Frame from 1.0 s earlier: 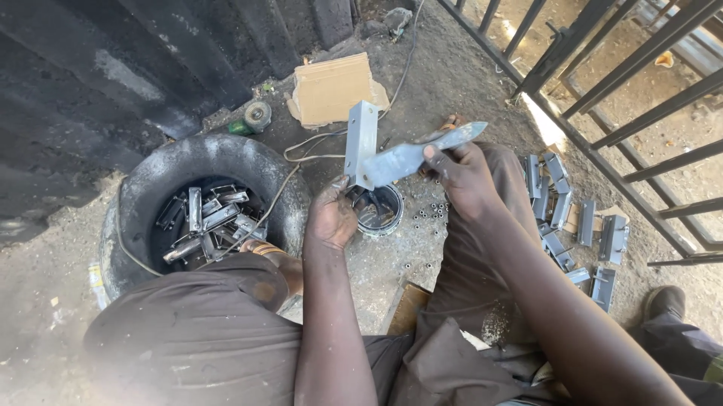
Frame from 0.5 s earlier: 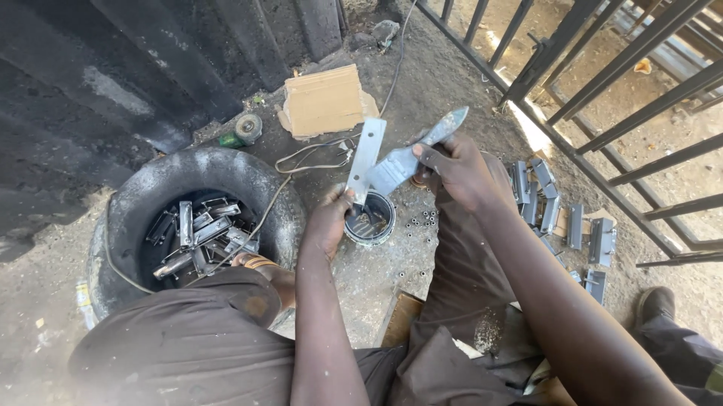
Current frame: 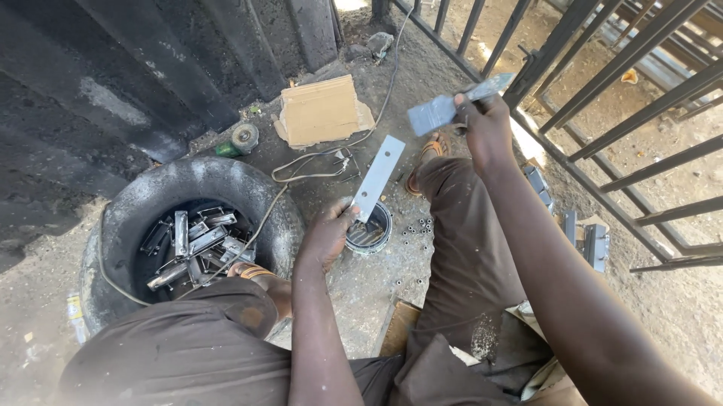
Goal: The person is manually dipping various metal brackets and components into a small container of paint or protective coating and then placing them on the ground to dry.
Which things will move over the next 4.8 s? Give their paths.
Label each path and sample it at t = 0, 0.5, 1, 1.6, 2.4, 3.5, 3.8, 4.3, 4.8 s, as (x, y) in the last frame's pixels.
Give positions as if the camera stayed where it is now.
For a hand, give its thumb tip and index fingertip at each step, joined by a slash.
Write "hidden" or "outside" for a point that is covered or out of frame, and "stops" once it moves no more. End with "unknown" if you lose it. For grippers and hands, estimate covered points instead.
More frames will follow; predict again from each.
gray metal bracket with holes: (376, 180) (374, 182) (366, 184) (362, 168) (360, 171) (352, 210) (358, 215) (354, 222) (355, 223)
paintbrush coated in gray paint: (459, 103) (447, 100) (405, 127) (388, 159) (457, 97) (362, 223) (362, 225) (377, 221) (377, 231)
left hand: (358, 205)/(363, 206) (352, 206)/(351, 201) (343, 198)/(347, 199) (341, 195)/(346, 192) (336, 195)/(342, 190) (350, 223)/(355, 225) (351, 232)/(365, 234) (354, 227)/(354, 224) (366, 241)/(372, 233)
right hand: (456, 92)/(456, 93) (442, 94)/(442, 93) (401, 125)/(405, 129) (388, 164)/(389, 160) (451, 96)/(453, 92) (360, 235)/(364, 220) (364, 234)/(369, 226) (378, 232)/(382, 229) (377, 241)/(377, 234)

